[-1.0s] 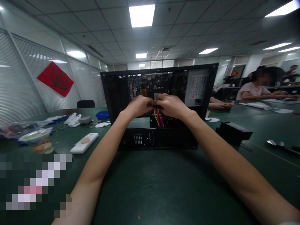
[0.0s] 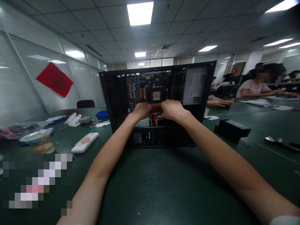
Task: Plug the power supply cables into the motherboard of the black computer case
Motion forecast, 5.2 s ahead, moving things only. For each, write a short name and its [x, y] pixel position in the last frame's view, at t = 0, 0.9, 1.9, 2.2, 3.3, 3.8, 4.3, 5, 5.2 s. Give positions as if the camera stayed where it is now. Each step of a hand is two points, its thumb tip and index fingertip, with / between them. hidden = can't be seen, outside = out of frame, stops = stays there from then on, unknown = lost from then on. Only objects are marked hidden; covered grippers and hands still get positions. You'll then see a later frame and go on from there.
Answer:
right hand: [163, 111]/[163, 108] [163, 119]/[163, 115] [162, 119]/[162, 116] [161, 120]/[162, 117] [159, 115]/[155, 114] [159, 114]/[156, 111] stops

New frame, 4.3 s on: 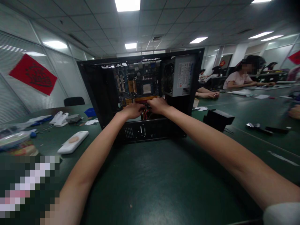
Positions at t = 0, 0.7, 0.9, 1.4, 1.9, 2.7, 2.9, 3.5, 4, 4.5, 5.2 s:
black computer case: [144, 100] [144, 100] [144, 100] [144, 100] [144, 100] [144, 100] [144, 100] [144, 100] [144, 100] [149, 105] [150, 104]
multicolored power supply cable bundle: [146, 113] [146, 113] [145, 112] [146, 115] [148, 115] [147, 117] [147, 117] [148, 118] [152, 117] [172, 125] [172, 125]
left hand: [143, 111]/[146, 109] [144, 108]/[143, 109] [144, 108]/[143, 109] [144, 108]/[144, 110] [142, 109]/[143, 111] [143, 109]/[143, 109] [143, 109]/[143, 110] [143, 112]/[144, 112] [142, 112]/[141, 116] [137, 116]/[134, 122] [131, 115]/[132, 117]
right hand: [150, 109]/[149, 104] [149, 109]/[147, 105] [150, 109]/[147, 106] [150, 109]/[148, 106] [152, 109]/[150, 107] [154, 108]/[151, 108] [153, 109]/[151, 108] [151, 110]/[149, 110] [148, 116]/[150, 115] [168, 122]/[170, 119] [163, 120]/[168, 120]

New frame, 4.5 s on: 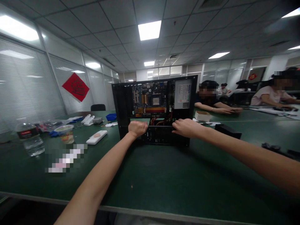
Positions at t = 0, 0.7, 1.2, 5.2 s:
left hand: [146, 122]/[143, 127] [142, 121]/[143, 123] [138, 116]/[142, 118] [137, 122]/[139, 122]
right hand: [172, 130]/[175, 128] [167, 127]/[173, 128] [157, 136]/[155, 132] [144, 141]/[152, 139]

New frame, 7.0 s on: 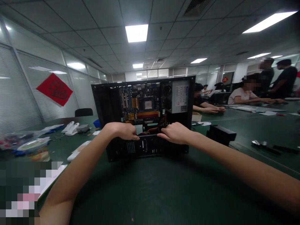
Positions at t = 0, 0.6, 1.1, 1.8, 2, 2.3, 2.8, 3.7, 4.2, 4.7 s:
multicolored power supply cable bundle: [151, 129] [145, 128] [153, 119] [156, 118] [155, 119] [156, 118] [152, 122] [151, 118] [148, 123] [148, 127]
left hand: [138, 140]/[132, 141] [139, 130]/[143, 122] [150, 129]/[156, 115] [149, 121]/[157, 108] [149, 121]/[155, 107] [150, 120]/[155, 106] [148, 120]/[155, 108] [145, 111]/[146, 110] [146, 118]/[146, 118] [144, 122]/[143, 123]
right hand: [157, 135]/[164, 134] [144, 126]/[144, 127] [152, 115]/[157, 117] [152, 119]/[160, 124] [154, 124]/[162, 127] [153, 123]/[159, 128] [152, 118]/[155, 122] [154, 109]/[151, 107] [153, 117]/[154, 117] [154, 124]/[153, 122]

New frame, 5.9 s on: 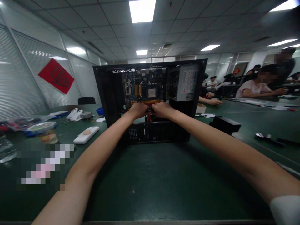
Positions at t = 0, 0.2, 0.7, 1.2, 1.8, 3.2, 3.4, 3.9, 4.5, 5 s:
multicolored power supply cable bundle: [150, 116] [150, 115] [150, 115] [151, 114] [151, 114] [151, 116] [151, 115] [151, 114] [157, 115] [157, 115]
left hand: [148, 112]/[146, 111] [148, 113]/[147, 111] [148, 111]/[147, 111] [148, 110]/[147, 113] [147, 111]/[147, 113] [146, 110]/[147, 112] [147, 110]/[147, 112] [148, 110]/[147, 112] [152, 114]/[149, 122] [133, 99]/[136, 109]
right hand: [154, 111]/[154, 109] [154, 112]/[154, 109] [154, 111]/[153, 110] [154, 111]/[153, 110] [157, 109]/[155, 112] [158, 110]/[155, 113] [157, 110]/[155, 113] [157, 110]/[155, 112] [178, 122]/[179, 124] [152, 128]/[159, 128]

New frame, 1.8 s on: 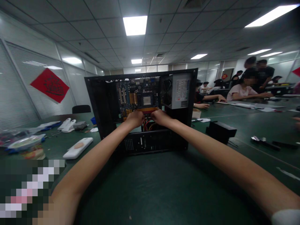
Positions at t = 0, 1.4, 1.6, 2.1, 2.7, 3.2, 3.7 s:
multicolored power supply cable bundle: [147, 124] [147, 125] [147, 125] [147, 124] [153, 126] [153, 126] hidden
left hand: [143, 119]/[143, 121] [143, 119]/[144, 120] [143, 119]/[144, 120] [144, 119]/[144, 120] [148, 123]/[145, 132] [129, 108]/[131, 117] unknown
right hand: [153, 117]/[151, 120] [154, 118]/[152, 120] [154, 118]/[152, 120] [153, 118]/[152, 120] [175, 131]/[176, 132] [149, 138]/[156, 138] [115, 141]/[114, 142]

